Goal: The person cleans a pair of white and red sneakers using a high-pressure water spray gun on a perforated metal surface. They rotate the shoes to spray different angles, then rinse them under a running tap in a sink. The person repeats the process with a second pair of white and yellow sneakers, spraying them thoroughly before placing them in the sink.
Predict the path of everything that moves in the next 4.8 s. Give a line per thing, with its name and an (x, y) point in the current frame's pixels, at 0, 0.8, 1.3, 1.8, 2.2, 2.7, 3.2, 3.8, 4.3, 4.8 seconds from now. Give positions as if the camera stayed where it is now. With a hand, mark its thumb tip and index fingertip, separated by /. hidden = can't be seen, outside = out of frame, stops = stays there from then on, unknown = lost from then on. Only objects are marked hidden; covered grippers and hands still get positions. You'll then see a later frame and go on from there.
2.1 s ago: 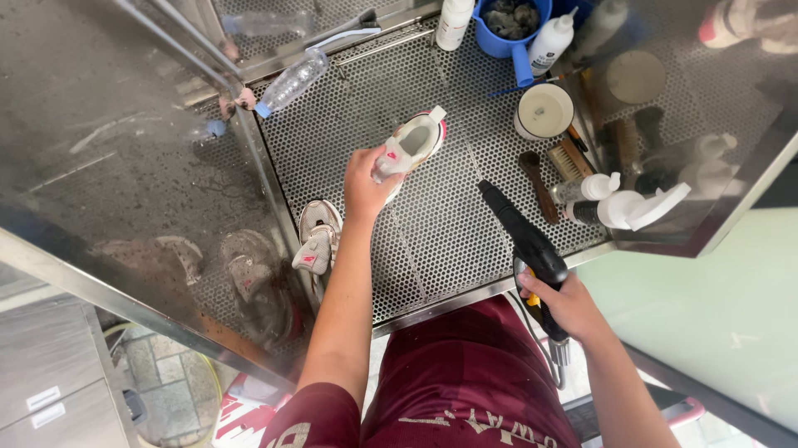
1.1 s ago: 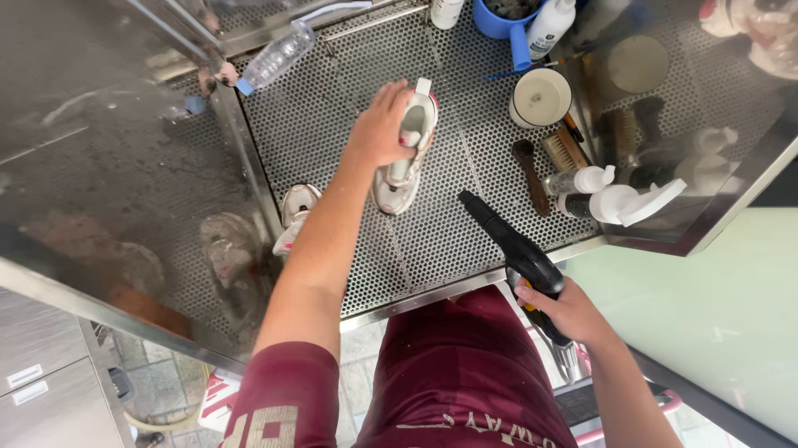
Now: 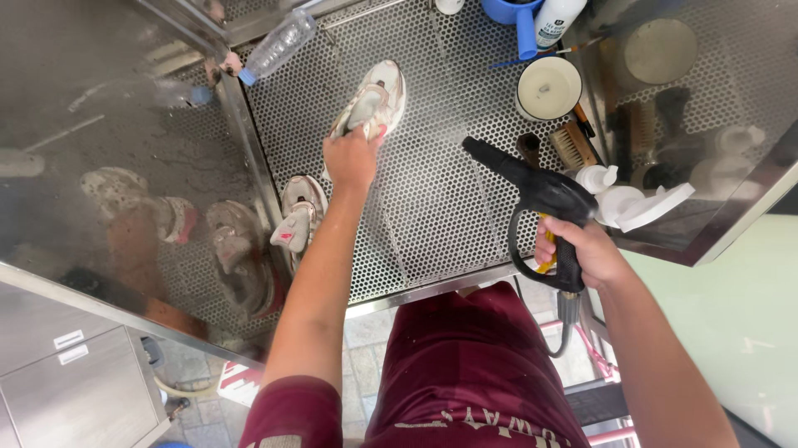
black spray gun with yellow trigger: (549, 193) (535, 176) (525, 192) (515, 195) (500, 214) (522, 256) (514, 238) (502, 230) (499, 228) (516, 224)
left hand: (380, 137)/(362, 132) (375, 151)/(361, 124) (370, 139)/(372, 130) (363, 133)/(372, 126) (361, 135)/(371, 128) (367, 162)/(365, 143) (395, 133)/(392, 116) (383, 139)/(389, 119) (386, 143)/(383, 119) (393, 134)/(396, 120)
right hand: (550, 221)/(544, 231) (529, 199)/(528, 214) (519, 217)/(520, 230) (508, 220)/(515, 239) (497, 242)/(493, 245) (514, 287)/(514, 284) (505, 272)/(508, 274) (492, 262)/(495, 266) (488, 260)/(494, 262) (503, 256)/(505, 257)

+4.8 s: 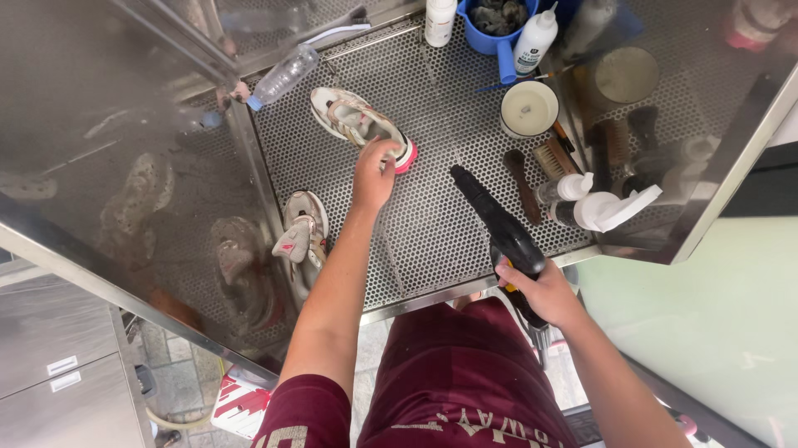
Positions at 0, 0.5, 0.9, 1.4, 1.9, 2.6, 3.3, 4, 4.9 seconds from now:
black spray gun with yellow trigger: (511, 238) (509, 247) (497, 242) (489, 242) (495, 237) (499, 243) (484, 225) (515, 241) (528, 246)
white sneaker with red heel: (363, 128) (362, 131) (365, 130) (363, 130) (362, 130) (379, 132) (377, 116) (376, 122) (388, 262)
left hand: (393, 158)/(395, 145) (402, 155)/(389, 144) (385, 171)/(393, 141) (380, 171)/(395, 143) (385, 168)/(393, 143) (418, 171)/(381, 140) (413, 157)/(373, 136) (385, 135)/(376, 138) (375, 281)/(370, 280)
right hand: (500, 268)/(502, 270) (500, 279)/(500, 280) (488, 274)/(495, 276) (480, 272)/(489, 276) (484, 267)/(489, 270) (490, 275)/(495, 278) (471, 255)/(478, 264) (503, 272)/(509, 277) (526, 284)/(526, 276)

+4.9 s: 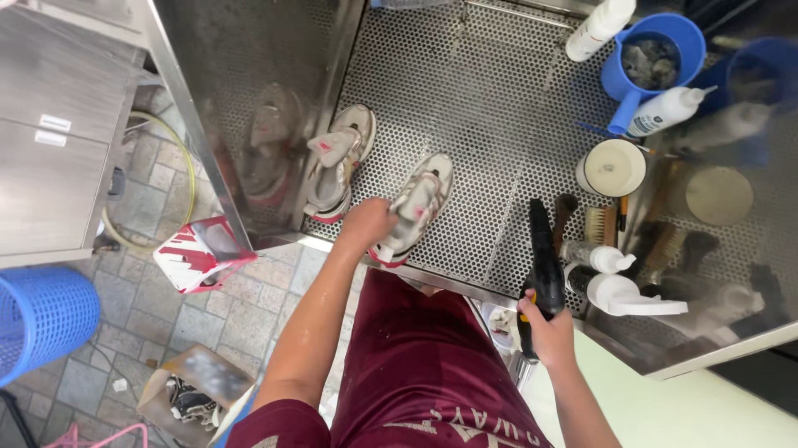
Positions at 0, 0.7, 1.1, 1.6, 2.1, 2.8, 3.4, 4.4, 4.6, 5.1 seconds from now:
black spray gun with yellow trigger: (546, 271) (514, 248) (525, 238) (536, 264) (504, 233) (517, 254) (517, 245) (573, 243) (557, 254) (545, 265)
white sneaker with red heel: (413, 209) (375, 188) (412, 168) (419, 132) (415, 108) (356, 134) (347, 129) (347, 129) (349, 124) (333, 148)
white sneaker with red heel: (338, 162) (335, 157) (388, 125) (475, 125) (465, 112) (465, 112) (464, 116) (458, 99) (469, 86) (468, 89)
left hand: (391, 218)/(386, 215) (367, 214)/(332, 201) (389, 175)/(380, 163) (440, 93)/(448, 101) (417, 118)/(415, 88) (360, 142)/(357, 114) (485, 116)/(468, 91) (442, 138)/(458, 113) (418, 118)/(423, 94) (451, 128)/(447, 108)
right hand: (523, 302)/(526, 295) (495, 270)/(503, 270) (504, 259)/(512, 261) (510, 284)/(513, 284) (483, 257)/(491, 256) (494, 278)/(499, 279) (494, 268)/(498, 269) (558, 267)/(540, 274) (541, 277)/(528, 282) (527, 287)/(513, 293)

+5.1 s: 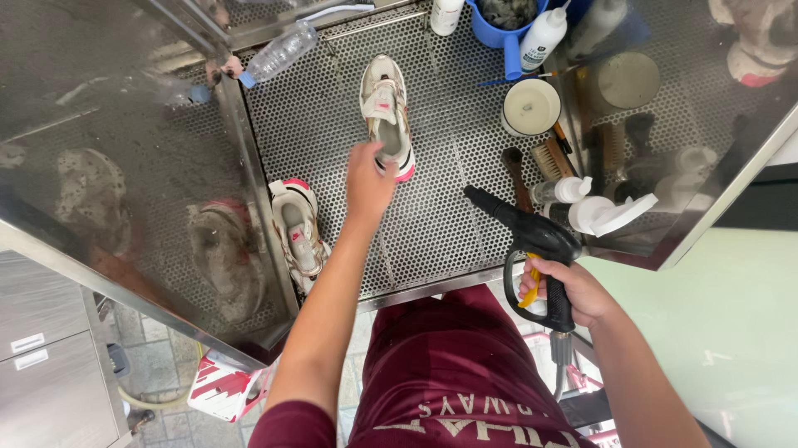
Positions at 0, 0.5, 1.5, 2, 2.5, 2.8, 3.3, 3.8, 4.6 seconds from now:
black spray gun with yellow trigger: (540, 236) (529, 230) (507, 146) hidden hidden hidden hidden hidden hidden
white sneaker with red heel: (387, 118) (395, 133) (290, 276) hidden hidden hidden hidden hidden hidden
left hand: (392, 159)/(378, 144) (417, 178)/(406, 163) outside/(345, 439) outside (41, 427)/(37, 419) outside outside outside outside
right hand: (536, 261)/(528, 272) (527, 252)/(519, 257) (512, 201)/(563, 162) (368, 377)/(380, 369) (195, 315)/(190, 311) (103, 250)/(114, 239) (85, 231)/(91, 221) (81, 186)/(88, 174) (80, 235)/(89, 222)

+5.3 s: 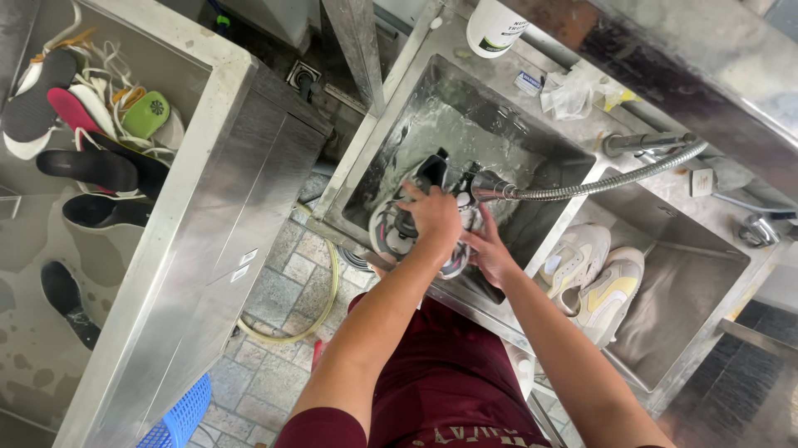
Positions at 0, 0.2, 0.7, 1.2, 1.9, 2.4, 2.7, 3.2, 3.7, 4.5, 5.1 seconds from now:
black, grey and white sneaker: (401, 221) (427, 189) (443, 152) (431, 145) (425, 157) (446, 162) (469, 160) (530, 226) (530, 226) hidden hidden
black, grey and white sneaker: (459, 227) (476, 205) (476, 197) (479, 193) (478, 201) (466, 203) (501, 197) (538, 247) (538, 247) hidden hidden
left hand: (449, 216)/(441, 205) (470, 201)/(459, 172) (439, 202)/(433, 183) (421, 197)/(422, 176) (406, 203)/(407, 186) (408, 206)/(415, 175) (422, 216)/(419, 192) (480, 302)/(463, 303) (462, 402)/(454, 394) outside (648, 386)/(642, 371)
right hand: (465, 235)/(482, 210) (466, 224)/(495, 191) (464, 210)/(481, 188) (467, 216)/(499, 189) (463, 233)/(494, 196) (452, 230)/(464, 201) (478, 233)/(490, 214) (555, 396)/(571, 391) outside outside outside

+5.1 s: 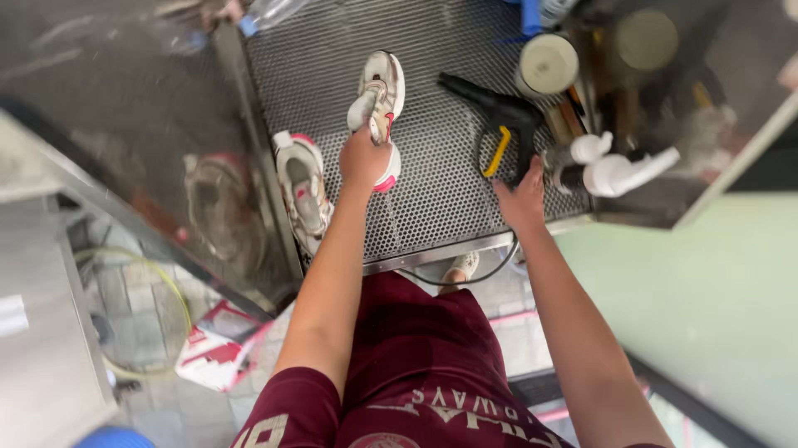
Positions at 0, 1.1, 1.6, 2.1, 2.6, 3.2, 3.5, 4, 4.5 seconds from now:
black spray gun with yellow trigger: (514, 116) (562, 197) (498, 204) (507, 208) (507, 206) (528, 210) (544, 201) stops
white sneaker with red heel: (379, 118) (374, 89) (376, 91) (376, 94) (378, 94) (376, 119) stops
left hand: (385, 144)/(376, 136) (384, 91)/(384, 95) (385, 102)/(395, 98) (382, 97)/(392, 100) (380, 121)/(394, 96) (409, 144)/(380, 119) (388, 109)/(392, 109) (350, 97)/(379, 98) (380, 105)/(391, 102)
right hand: (496, 185)/(537, 160) (589, 223)/(543, 240) (512, 228)/(487, 244) (513, 235)/(497, 246) (506, 231)/(492, 242) (524, 236)/(506, 238) (544, 229)/(525, 241) (540, 225)/(525, 242) (539, 224)/(516, 237)

